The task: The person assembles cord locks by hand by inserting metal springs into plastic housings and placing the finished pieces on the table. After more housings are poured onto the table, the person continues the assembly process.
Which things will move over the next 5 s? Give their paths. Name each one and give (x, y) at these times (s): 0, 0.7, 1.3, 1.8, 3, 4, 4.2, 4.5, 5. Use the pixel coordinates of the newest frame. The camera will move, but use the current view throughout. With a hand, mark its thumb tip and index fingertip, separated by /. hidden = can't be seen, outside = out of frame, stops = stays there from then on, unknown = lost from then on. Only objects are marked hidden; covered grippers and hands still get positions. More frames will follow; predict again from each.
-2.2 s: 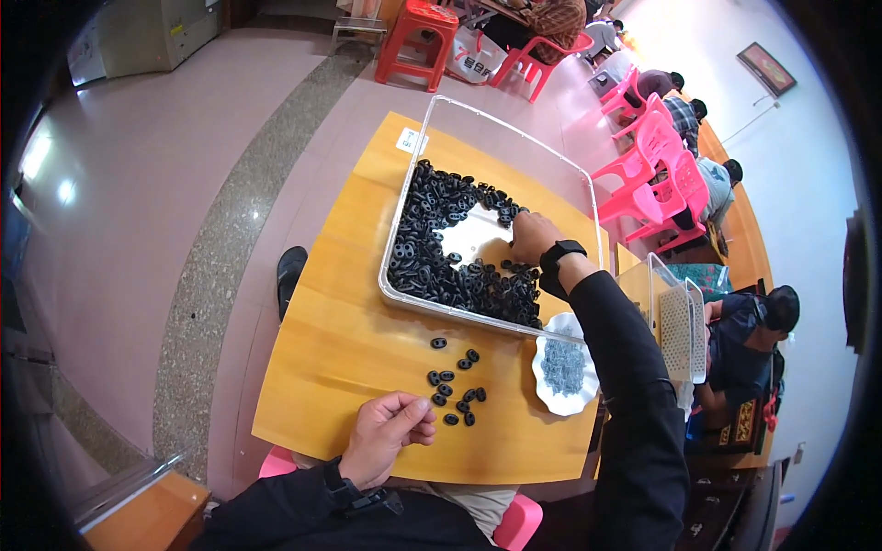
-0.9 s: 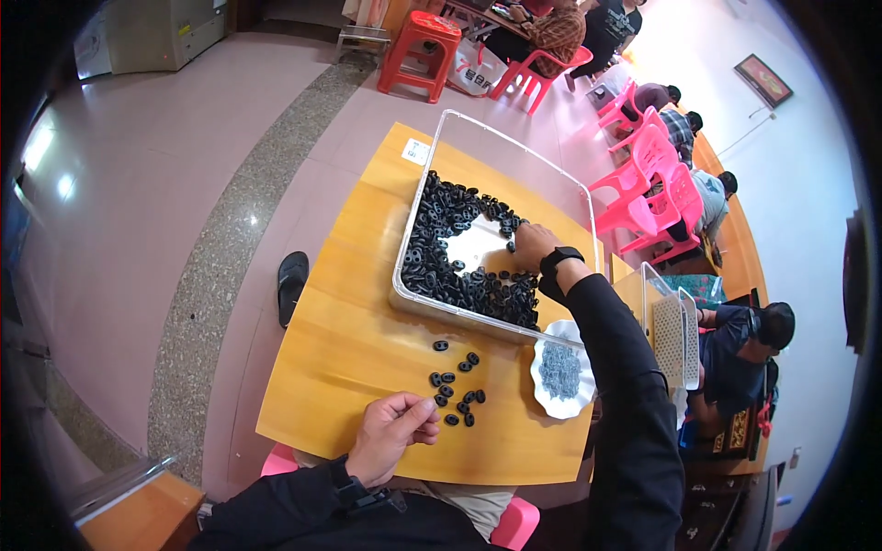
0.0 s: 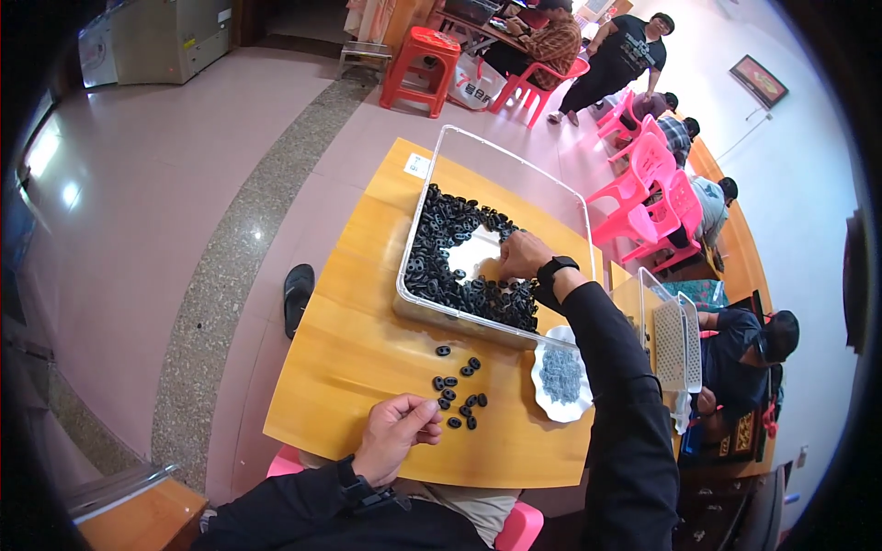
small dark plastic cord lock plunger: hidden (523, 313) (474, 385) (459, 421) (452, 419) stops
left hand: (430, 404)/(436, 413) (425, 399)/(431, 410) (434, 402)/(438, 413) (456, 429)/(461, 418) (449, 428)/(454, 421) stops
right hand: (504, 274)/(508, 265) (526, 322)/(526, 314) (484, 396)/(485, 390) (471, 426)/(465, 423) (558, 390)/(558, 388) (570, 389)/(572, 389) stops

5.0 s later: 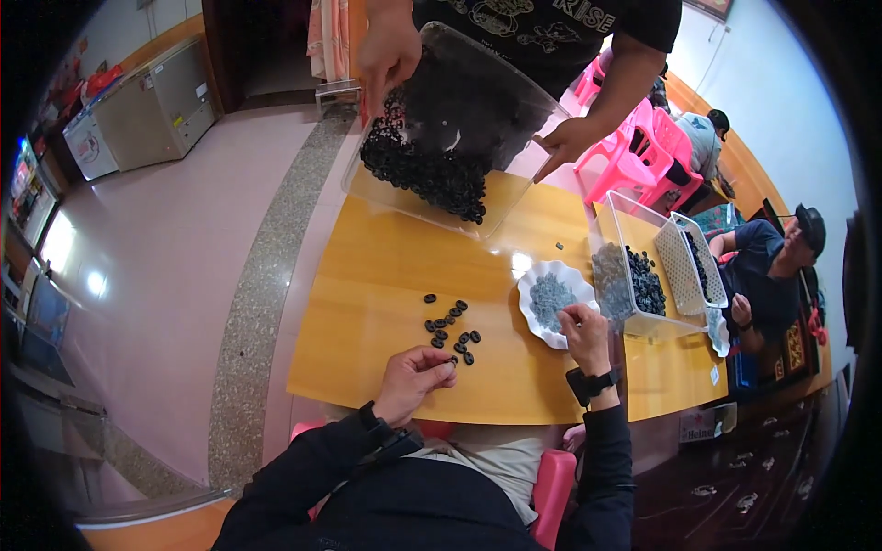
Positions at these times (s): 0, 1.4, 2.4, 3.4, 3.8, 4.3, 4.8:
small dark plastic cord lock plunger: (453, 360) (469, 386) hidden hidden (480, 316) (484, 296) hidden
left hand: (447, 366)/(449, 357) (455, 327)/(447, 298) (407, 254)/(389, 243) (358, 241)/(365, 241) (373, 238)/(379, 236) (397, 248)/(401, 245) (383, 287)/(375, 280)
right hand: (564, 315)/(565, 314) (467, 345)/(480, 303) (443, 371)/(444, 319) (456, 364)/(451, 356) (478, 323)/(478, 316) (488, 304)/(487, 296) (489, 306)/(493, 305)

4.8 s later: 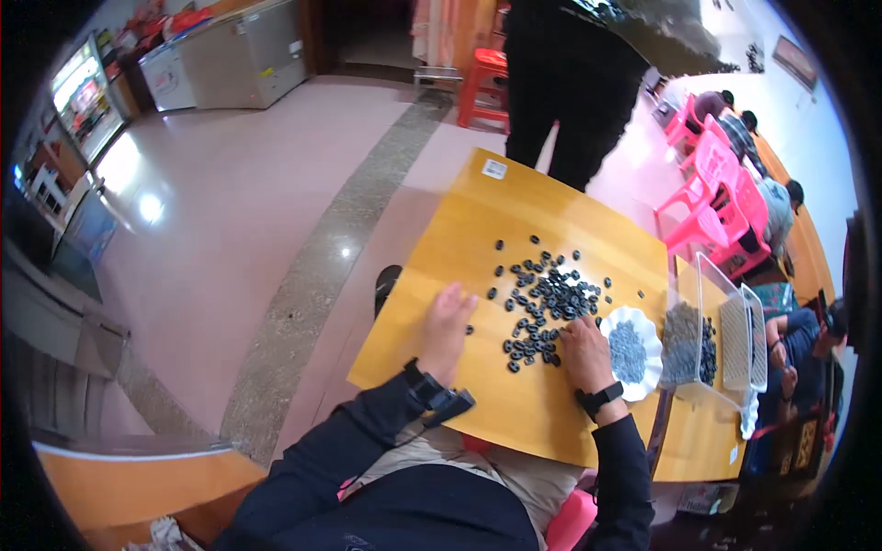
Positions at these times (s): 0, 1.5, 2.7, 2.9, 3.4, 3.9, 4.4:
small dark plastic cord lock plunger: hidden hidden hidden hidden (546, 388) (534, 396) (529, 404)
left hand: (467, 296)/(456, 285) (318, 331)/(309, 319) (534, 374)/(540, 361) (538, 384)/(544, 378) (542, 391)/(548, 381) (533, 397)/(540, 390) (529, 406)/(536, 396)
right hand: (561, 336)/(564, 336) (581, 326)/(581, 322) (547, 380)/(539, 373) (551, 390)/(540, 383) (556, 394)/(547, 385) (546, 402)/(539, 393) (632, 390)/(635, 383)

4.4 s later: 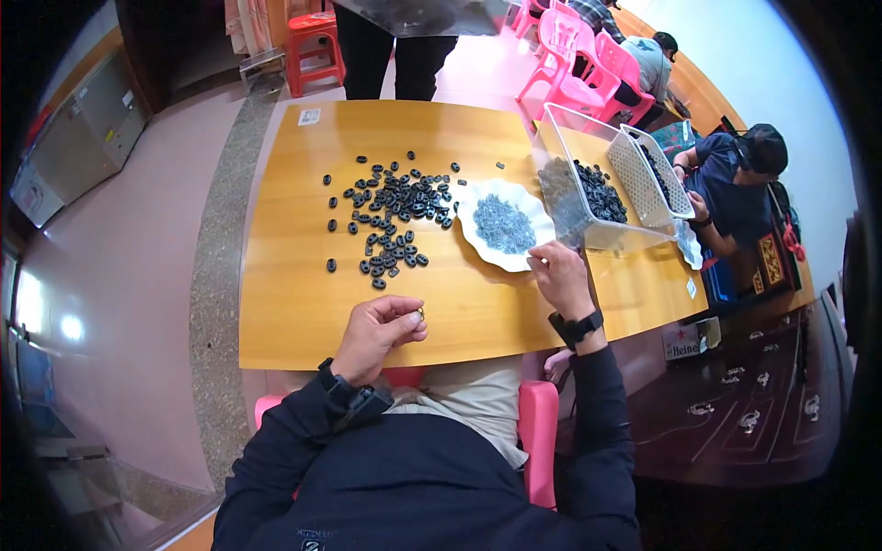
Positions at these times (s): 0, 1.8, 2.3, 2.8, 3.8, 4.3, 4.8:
small metal spring: (531, 256) (540, 244) (541, 242) (527, 243) (524, 238) stops
right hand: (533, 261)/(533, 253) (530, 243)/(531, 242) (532, 241)/(533, 238) (528, 245)/(531, 242) (525, 240)/(525, 242) (521, 240)/(517, 238) (523, 240)/(517, 238)

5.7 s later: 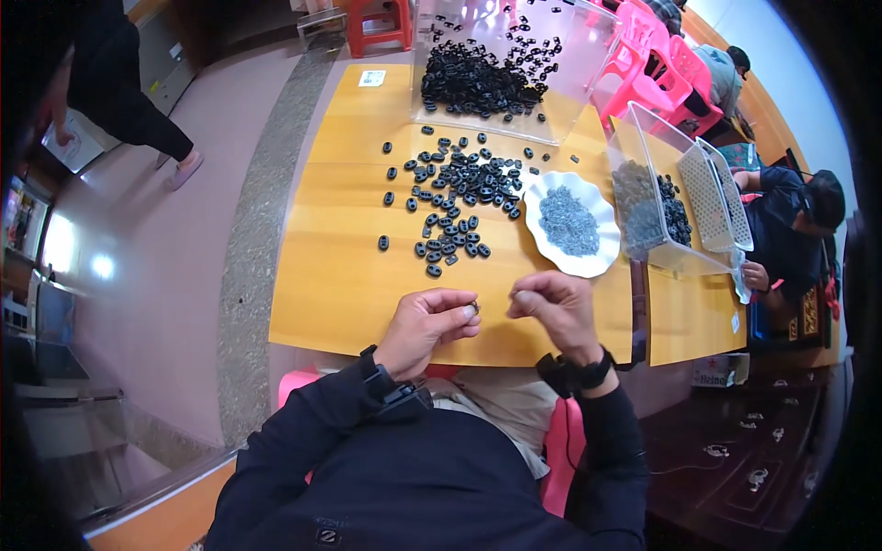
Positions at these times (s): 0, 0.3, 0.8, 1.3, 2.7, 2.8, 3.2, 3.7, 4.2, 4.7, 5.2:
small dark plastic cord lock plunger: (474, 307) (474, 307) (475, 307) (470, 301) (470, 308) (468, 305) (466, 296) (456, 289) stops
black oval cord lock housing: (484, 251) (484, 251) (484, 251) (484, 251) (484, 251) (484, 251) (484, 251) (484, 248) (498, 261) (484, 273) (468, 294)
small metal spring: (511, 295) (480, 306) (481, 302) hidden hidden hidden hidden hidden hidden hidden hidden
left hand: (465, 308)/(472, 299) (461, 306)/(469, 297) (465, 308)/(471, 298) (464, 306)/(474, 302) (466, 312)/(475, 313) (467, 309)/(476, 309) (461, 299)/(471, 300) (452, 292)/(456, 282) stops
right hand: (522, 293)/(519, 289) (488, 307)/(483, 304) (491, 302)/(485, 298) (485, 302)/(481, 298) (479, 310)/(476, 306) (481, 305)/(476, 303) (478, 300)/(473, 298) (490, 254)/(490, 247) (502, 265)/(497, 257) (487, 284)/(484, 270) (473, 298)/(466, 288)

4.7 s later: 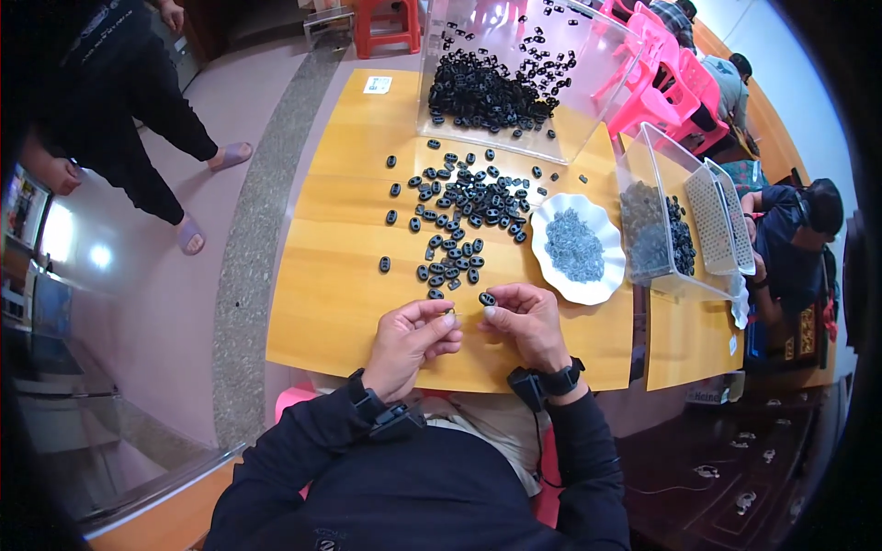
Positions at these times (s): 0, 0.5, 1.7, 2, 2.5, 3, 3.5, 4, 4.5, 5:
black oval cord lock housing: (488, 299) (470, 321) (468, 315) (467, 315) (465, 316) (464, 322) (467, 329) (488, 311) hidden hidden
left hand: (446, 318)/(451, 306) (449, 317)/(454, 305) (446, 316)/(450, 305) (449, 317)/(451, 307) (451, 320)/(454, 309) (451, 322)/(455, 313) (456, 329)/(458, 324) (451, 324)/(453, 317) (446, 318)/(447, 313) (443, 314)/(445, 310)
right hand: (490, 309)/(487, 294) (475, 324)/(468, 313) (475, 323)/(470, 305) (475, 323)/(469, 304) (475, 326)/(466, 306) (472, 332)/(465, 312) (475, 338)/(465, 319) (496, 317)/(488, 299) (674, 227)/(670, 227) (536, 238)/(534, 236)

